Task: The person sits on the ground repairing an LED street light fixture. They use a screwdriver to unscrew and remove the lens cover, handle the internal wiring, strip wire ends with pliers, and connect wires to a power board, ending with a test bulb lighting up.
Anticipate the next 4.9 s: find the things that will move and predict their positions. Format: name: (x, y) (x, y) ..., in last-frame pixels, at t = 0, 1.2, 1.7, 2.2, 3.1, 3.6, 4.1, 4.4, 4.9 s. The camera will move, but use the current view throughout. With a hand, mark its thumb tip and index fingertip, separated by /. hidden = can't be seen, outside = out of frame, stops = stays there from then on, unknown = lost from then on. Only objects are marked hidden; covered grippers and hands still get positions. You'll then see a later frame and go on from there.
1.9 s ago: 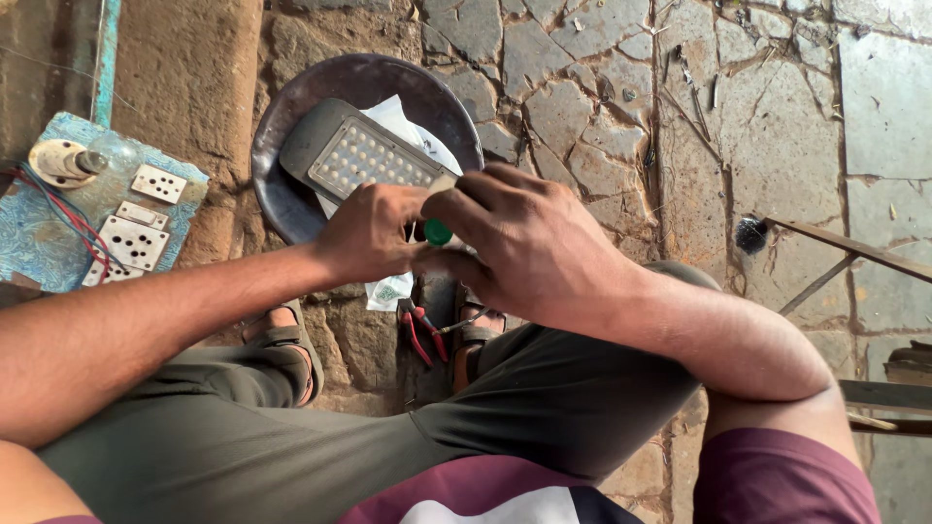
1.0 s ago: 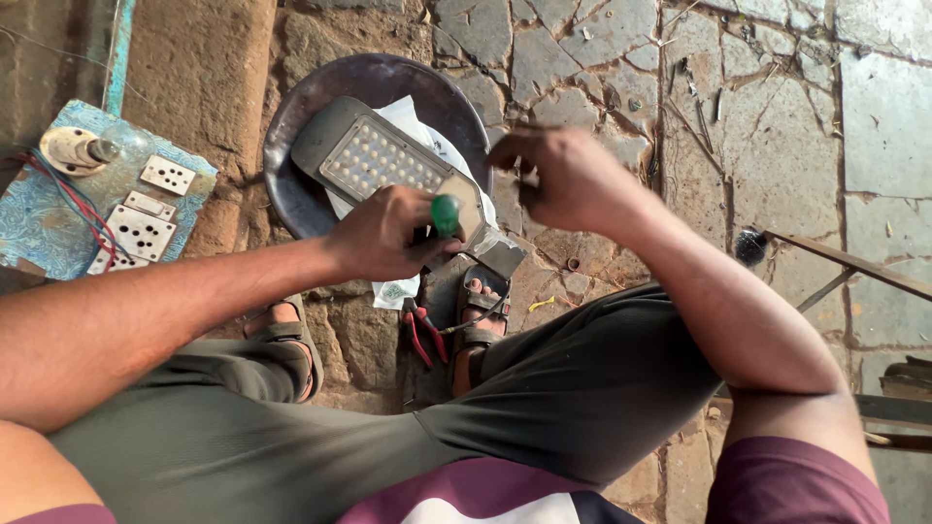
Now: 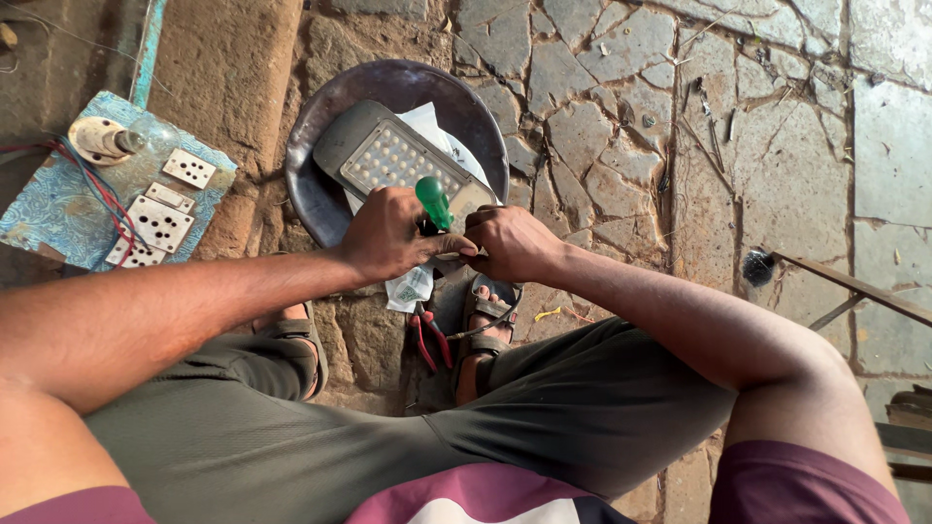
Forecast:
green-handled screwdriver: (434, 208) (319, 192) (325, 204) (332, 199) (324, 198) (433, 200) (455, 238) (647, 180) (479, 254)
left hand: (469, 255)/(434, 232) (338, 193)/(313, 204) (353, 216)/(310, 226) (352, 207)/(311, 210) (332, 205)/(312, 217) (396, 212)/(420, 156) (406, 251)/(440, 220) (314, 147)/(332, 142) (462, 233)/(464, 221)
right hand: (469, 260)/(476, 250) (468, 164)/(473, 157) (486, 164)/(483, 132) (470, 199)/(466, 162) (441, 264)/(461, 175) (452, 218)/(457, 184) (472, 262)/(496, 248) (629, 185)/(626, 179) (503, 283)/(502, 257)

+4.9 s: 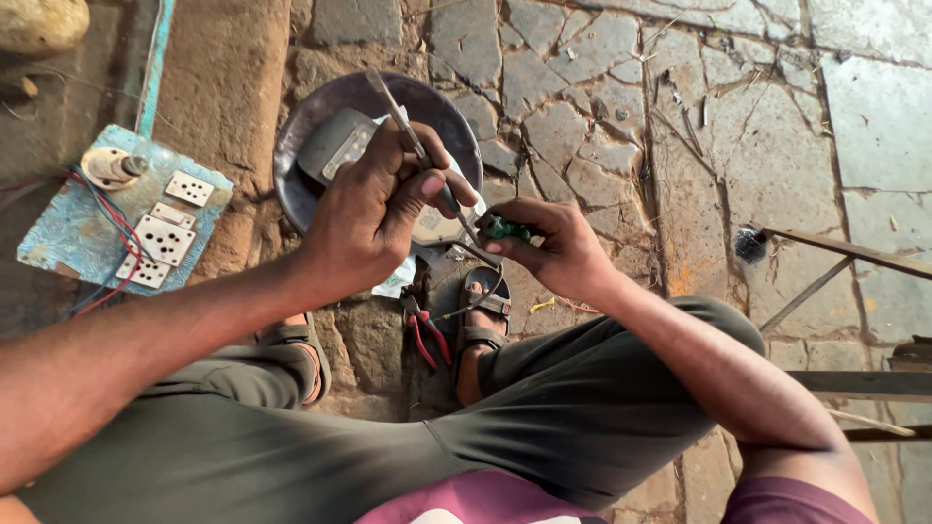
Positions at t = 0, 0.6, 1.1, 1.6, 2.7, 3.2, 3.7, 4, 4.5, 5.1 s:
green-handled screwdriver: (459, 211) (451, 179) (447, 178) (464, 203) (484, 262) (496, 223) (567, 209) (553, 229) (539, 216) (538, 216)
left hand: (432, 179)/(433, 166) (414, 145)/(409, 132) (423, 154)/(417, 145) (446, 180)/(446, 168) (478, 139)/(505, 213) (461, 53)/(489, 133) (434, 255)/(455, 170) (428, 263)/(458, 172) (425, 275)/(469, 184) (424, 275)/(468, 184)
right hand: (490, 247)/(487, 221) (486, 234)/(494, 199) (488, 231)/(485, 227) (514, 240)/(495, 279) (477, 293)/(476, 284) (492, 244)/(490, 238) (590, 236)/(585, 215) (572, 250)/(565, 231) (566, 238)/(546, 218) (580, 228)/(541, 218)

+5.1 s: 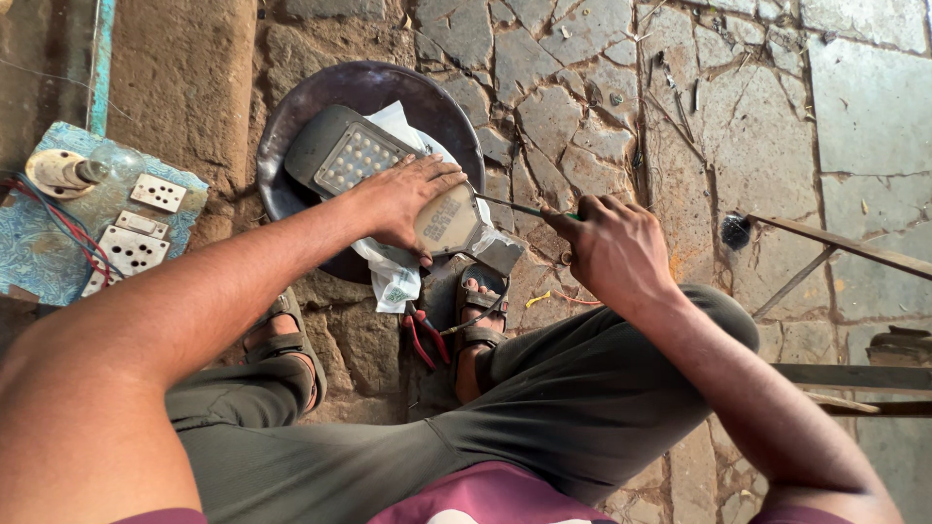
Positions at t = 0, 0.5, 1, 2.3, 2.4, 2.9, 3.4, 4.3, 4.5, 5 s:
green-handled screwdriver: (539, 213) (542, 194) (542, 205) (531, 255) (528, 254) (513, 243) (522, 254) (516, 260) (518, 266) (510, 264)
grey LED street light fixture: (384, 179) (384, 179) (384, 179) (376, 186) (375, 187) (371, 187) (371, 195) stops
left hand: (420, 270)/(463, 175) (416, 271)/(461, 176) (415, 267)/(458, 172) (400, 272)/(454, 184) (399, 273)/(454, 185) (399, 275)/(460, 204) (398, 278)/(460, 212) (401, 283)/(460, 223) (398, 286)/(459, 226) (386, 282)/(450, 223)
right hand: (582, 224)/(541, 214) (569, 207)/(555, 195) (574, 219)/(553, 206) (548, 273)/(545, 258) (544, 271)/(540, 255) (551, 271)/(530, 244) (543, 268)/(542, 256) (548, 301)/(532, 271) (535, 281)/(532, 271) (527, 276)/(528, 266)

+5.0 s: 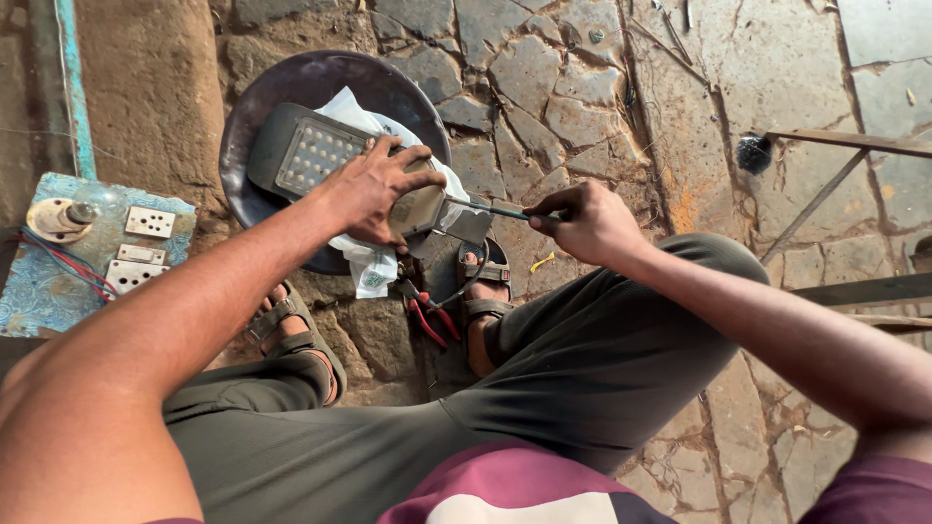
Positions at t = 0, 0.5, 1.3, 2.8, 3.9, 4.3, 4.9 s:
green-handled screwdriver: (513, 213) (512, 210) (511, 214) (514, 208) (482, 113) (296, 131) (371, 274)
grey LED street light fixture: (351, 170) (350, 170) (351, 175) (356, 172) (379, 183) (370, 183) (389, 192)
left hand: (393, 253)/(446, 182) (394, 254)/(445, 182) (392, 261)/(449, 182) (402, 261)/(458, 184) (354, 125)/(355, 133) (296, 140)/(290, 175) (364, 284)/(348, 290)
right hand: (532, 222)/(533, 212) (548, 240)/(525, 220) (534, 224)/(534, 215) (540, 217)/(542, 208) (490, 153)/(480, 130) (409, 202)/(407, 156) (457, 261)/(463, 161)

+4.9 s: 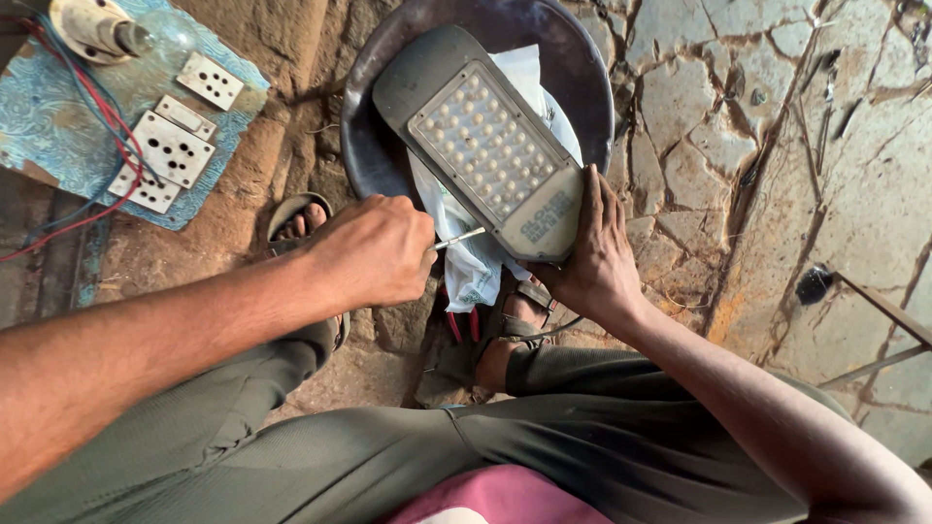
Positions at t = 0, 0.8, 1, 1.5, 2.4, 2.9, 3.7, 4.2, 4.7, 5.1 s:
green-handled screwdriver: (437, 245) (403, 219) (389, 187) (350, 142) (387, 153) (358, 169) (374, 170) (373, 173) (387, 169) (380, 187)
grey LED street light fixture: (485, 148) (468, 141) (463, 137) (470, 142) (478, 138) (471, 138) (488, 125) (483, 136) (491, 129) (485, 126)
left hand: (424, 252)/(403, 250) (442, 244)/(428, 242) (448, 236)/(434, 237) (398, 186)/(405, 183) (446, 204)/(438, 201) (391, 183)/(393, 191) (420, 186)/(418, 178) (398, 185)/(398, 182) (434, 186)/(410, 180) (415, 177)/(407, 180)
right hand: (525, 266)/(598, 168) (498, 262)/(579, 161) (486, 258)/(575, 156) (488, 263)/(575, 158) (497, 248)/(578, 151) (492, 247)/(579, 151) (499, 224)/(564, 155) (492, 250)/(558, 141) (506, 228)/(539, 152) (499, 227)/(518, 156)

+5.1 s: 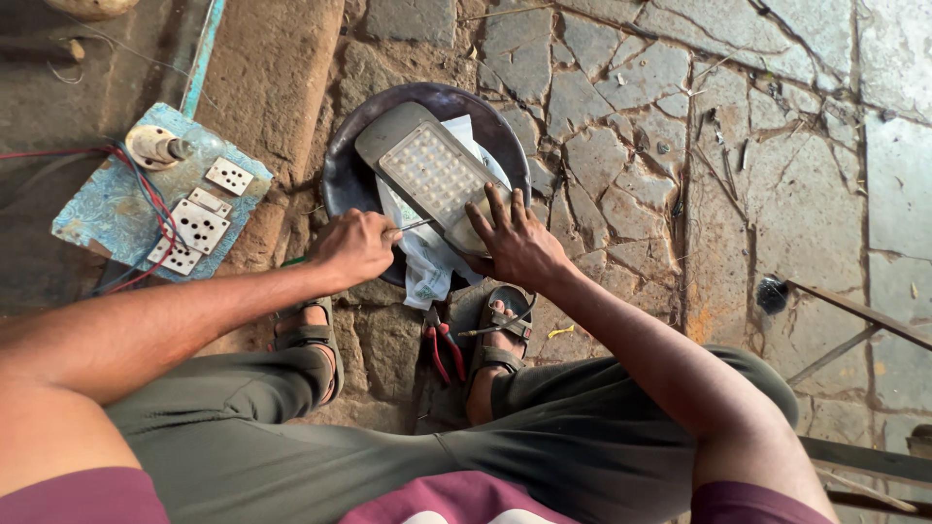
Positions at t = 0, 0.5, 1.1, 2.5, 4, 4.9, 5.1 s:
green-handled screwdriver: (364, 242) (354, 186) (370, 157) (358, 168) (353, 92) (365, 127) (336, 178)
clear plastic lens cover: (441, 182) (442, 181) (457, 160) (519, 130) (466, 113) (602, 95) (604, 99)
left hand: (392, 229)/(386, 235) (369, 186)/(361, 194) (386, 156)/(376, 167) (375, 169)/(364, 169) (400, 76)/(396, 103) (405, 125)/(394, 141) (376, 145)/(378, 179)
right hand: (465, 260)/(470, 202) (464, 261)/(471, 202) (501, 222)/(504, 179) (567, 172)/(556, 173) (582, 162)/(506, 168) (678, 115)/(592, 100) (621, 138)/(586, 127)

